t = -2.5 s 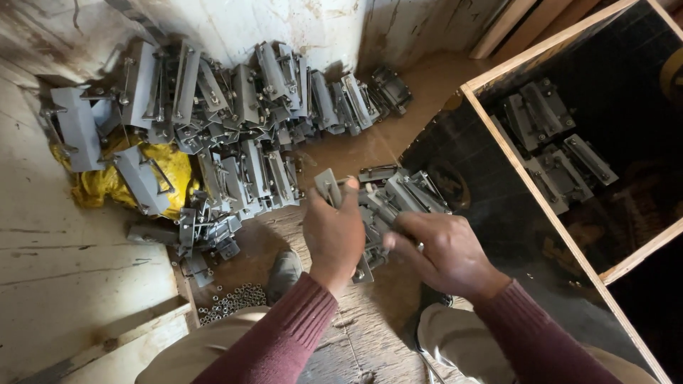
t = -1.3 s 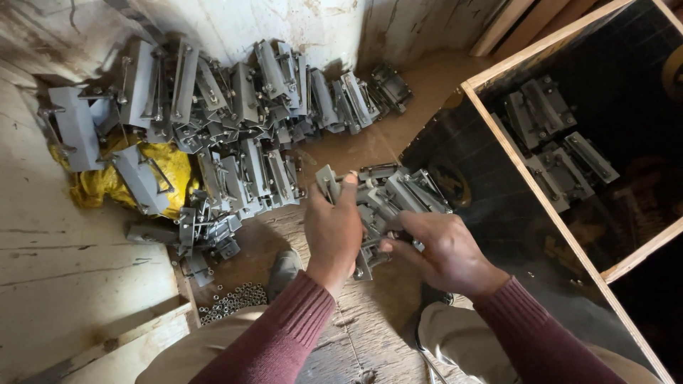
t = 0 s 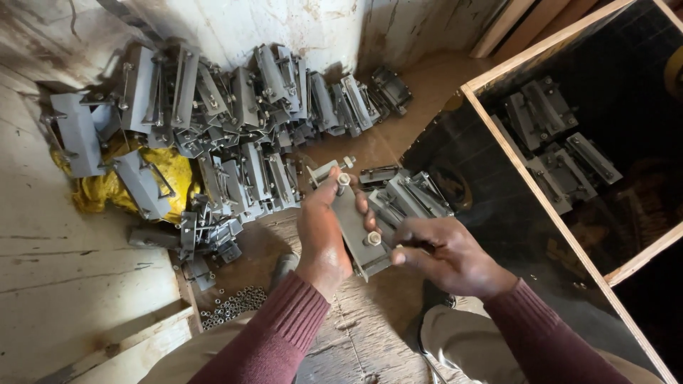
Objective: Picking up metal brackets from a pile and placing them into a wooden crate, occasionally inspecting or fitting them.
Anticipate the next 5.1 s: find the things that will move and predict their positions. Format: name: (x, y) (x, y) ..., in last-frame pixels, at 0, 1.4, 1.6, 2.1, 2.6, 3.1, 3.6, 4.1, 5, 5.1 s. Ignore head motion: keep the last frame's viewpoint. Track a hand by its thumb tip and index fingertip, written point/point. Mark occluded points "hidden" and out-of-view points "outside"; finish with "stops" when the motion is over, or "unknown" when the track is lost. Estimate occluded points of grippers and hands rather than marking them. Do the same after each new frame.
gray metal bracket with bolts: (351, 221) (345, 218) (349, 220) (395, 226) (429, 179) (359, 143) (360, 190) stops
left hand: (335, 173)/(354, 184) (329, 175)/(350, 182) (333, 174)/(355, 183) (392, 179)/(375, 179) (325, 187)/(344, 194) (334, 227)/(338, 197) (349, 222)/(360, 214) (358, 219)/(366, 217) (354, 227)/(367, 229) (356, 231)/(370, 230)
right hand: (386, 255)/(395, 254) (386, 262)/(402, 261) (388, 260)/(385, 246) (410, 222)/(391, 209) (443, 172)/(437, 149) (364, 154)/(357, 136) (356, 197)/(355, 183) (349, 164)/(361, 143) (362, 114)/(377, 107) (362, 110)/(380, 96)

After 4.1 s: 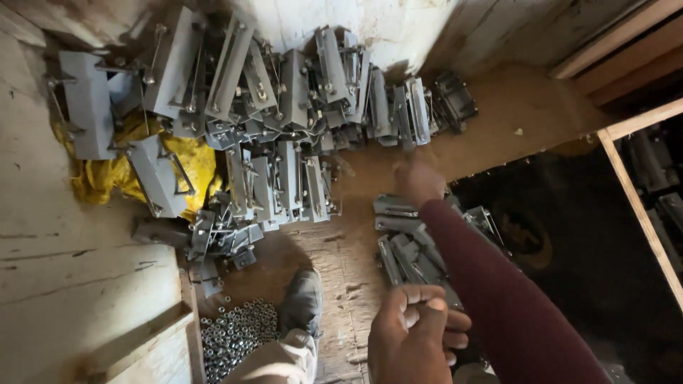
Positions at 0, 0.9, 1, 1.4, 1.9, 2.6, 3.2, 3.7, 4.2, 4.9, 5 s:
gray metal bracket with bolts: (417, 111) (417, 111) (417, 111) (420, 104) (484, 116) outside outside outside outside outside outside
left hand: (436, 286)/(444, 282) (419, 285)/(429, 285) (421, 291)/(435, 289) (401, 267)/(429, 277) (374, 230)/(400, 236) (582, 354)/(527, 316) (502, 266)/(496, 274) (561, 325)/(518, 292) (532, 333)/(522, 322) (518, 322)/(513, 310) (519, 323)/(516, 311)
right hand: (394, 178)/(410, 155) (417, 122)/(434, 116) (419, 118)/(440, 104) (408, 124)/(428, 116) (474, 116)/(474, 100) outside/(509, 368) (564, 346)/(568, 287) (567, 337)/(528, 342) (556, 330)/(530, 350) (551, 344)/(523, 365) (550, 347)/(531, 354)

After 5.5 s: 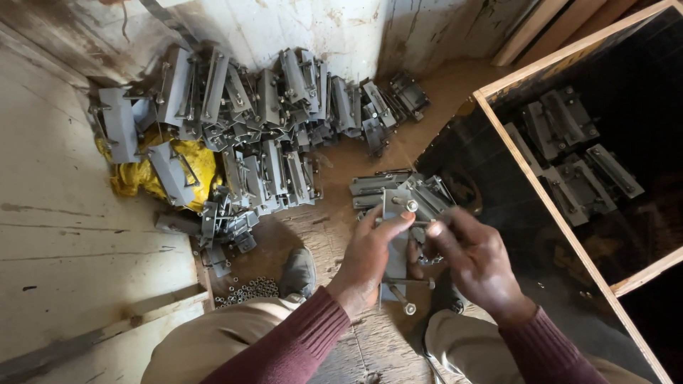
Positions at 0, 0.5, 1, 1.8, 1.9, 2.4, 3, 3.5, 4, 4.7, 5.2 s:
gray metal bracket with bolts: (395, 249) (395, 247) (396, 249) (370, 227) (376, 230) (372, 231) (373, 231) (372, 227) (370, 231) (394, 234) (395, 234)
left hand: (413, 215)/(419, 210) (409, 214)/(414, 213) (412, 215)/(419, 215) (374, 187)/(386, 204) (379, 191)/(391, 204) (375, 191)/(389, 209) (373, 192)/(391, 207) (375, 186)/(402, 207) (400, 212)/(386, 216) (405, 241)/(392, 219) (414, 236)/(398, 216)
right hand: (422, 230)/(418, 237) (421, 232)/(416, 240) (420, 230)/(416, 246) (413, 250)/(420, 245) (416, 244)/(432, 263) (408, 257)/(409, 246) (409, 268)/(423, 248) (408, 259)/(416, 247) (408, 238)/(419, 219) (416, 224)/(419, 226) (444, 211)/(422, 252)

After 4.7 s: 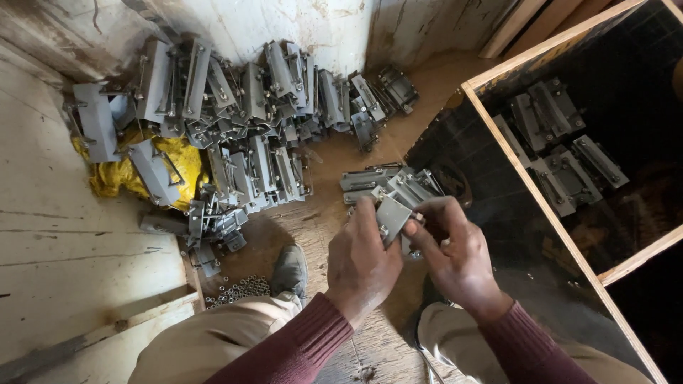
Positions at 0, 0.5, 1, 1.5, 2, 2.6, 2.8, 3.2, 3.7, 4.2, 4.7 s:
gray metal bracket with bolts: (385, 229) (385, 230) (344, 223) (339, 223) (342, 224) (344, 224) (343, 222) (359, 221) (385, 235) (357, 190) (337, 189)
left hand: (396, 236)/(383, 214) (405, 231)/(389, 211) (358, 201)/(352, 200) (353, 196)/(349, 196) (357, 198)/(354, 198) (358, 196)/(354, 196) (357, 196)/(355, 193) (360, 175)/(386, 185) (385, 193)/(409, 191) (378, 244)/(382, 222) (383, 254)/(382, 254)
right hand: (407, 219)/(410, 220) (435, 206)/(413, 247) (387, 269)/(388, 262) (378, 268)/(388, 265) (379, 260)/(398, 276) (377, 267)/(396, 274) (378, 276)/(386, 262) (424, 203)/(395, 230) (428, 229)/(382, 230) (379, 197)/(377, 166) (360, 192)/(338, 190)

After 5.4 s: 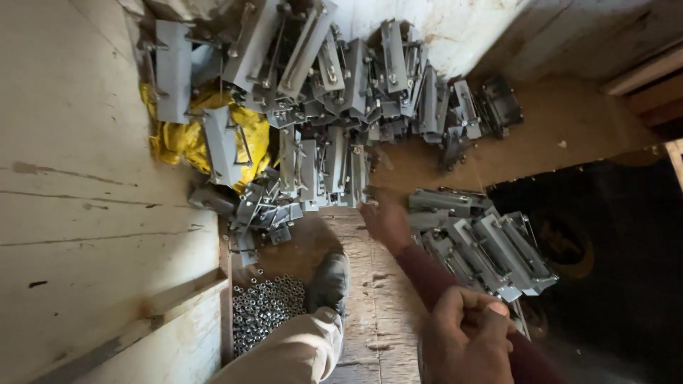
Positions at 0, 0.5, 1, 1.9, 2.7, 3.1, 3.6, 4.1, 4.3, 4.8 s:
gray metal bracket with bolts: (336, 160) (331, 146) (385, 174) (551, 313) (544, 311) (544, 310) (551, 315) (547, 311) (498, 277) (503, 283)
left hand: (499, 308)/(500, 310) (461, 281)/(466, 288) (417, 221)/(415, 214) (575, 244)/(546, 244) (549, 268)/(524, 253) (553, 276)/(530, 262) (559, 275)/(542, 266) (556, 272)/(536, 259) (498, 232)/(486, 231) (492, 230)/(477, 230)
right hand: (365, 202)/(370, 184) (310, 159)/(331, 155) (379, 176)/(373, 162) (596, 288)/(601, 249) (564, 282)/(570, 276) (568, 274)/(569, 290) (558, 285)/(570, 265) (580, 274)/(567, 301) (538, 340)/(548, 311) (525, 320)/(538, 313)

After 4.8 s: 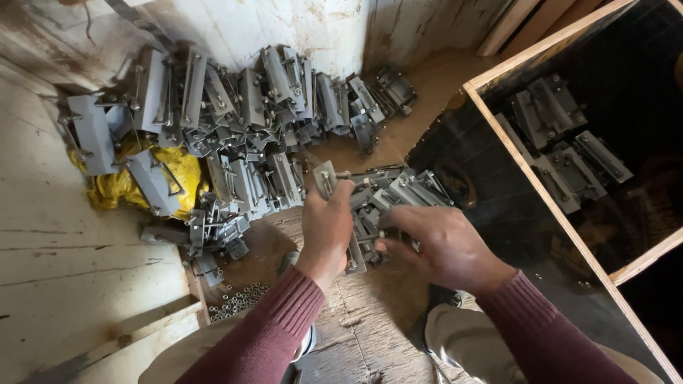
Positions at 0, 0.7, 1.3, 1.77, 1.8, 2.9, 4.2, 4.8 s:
gray metal bracket with bolts: (339, 218) (341, 216) (350, 217) (375, 230) (375, 231) (375, 232) (348, 217) (351, 218)
left hand: (350, 187)/(348, 191) (353, 184)/(351, 191) (347, 177)/(349, 180) (378, 177)/(382, 196) (379, 178)/(394, 202) (381, 182)/(395, 200) (313, 167)/(339, 176) (323, 170)/(348, 186)
right hand: (380, 244)/(390, 236) (377, 244)/(389, 237) (397, 207)/(405, 211) (397, 203)/(400, 185) (400, 202)/(402, 188) (397, 204)/(404, 193) (378, 255)/(379, 243) (378, 253)/(400, 255)

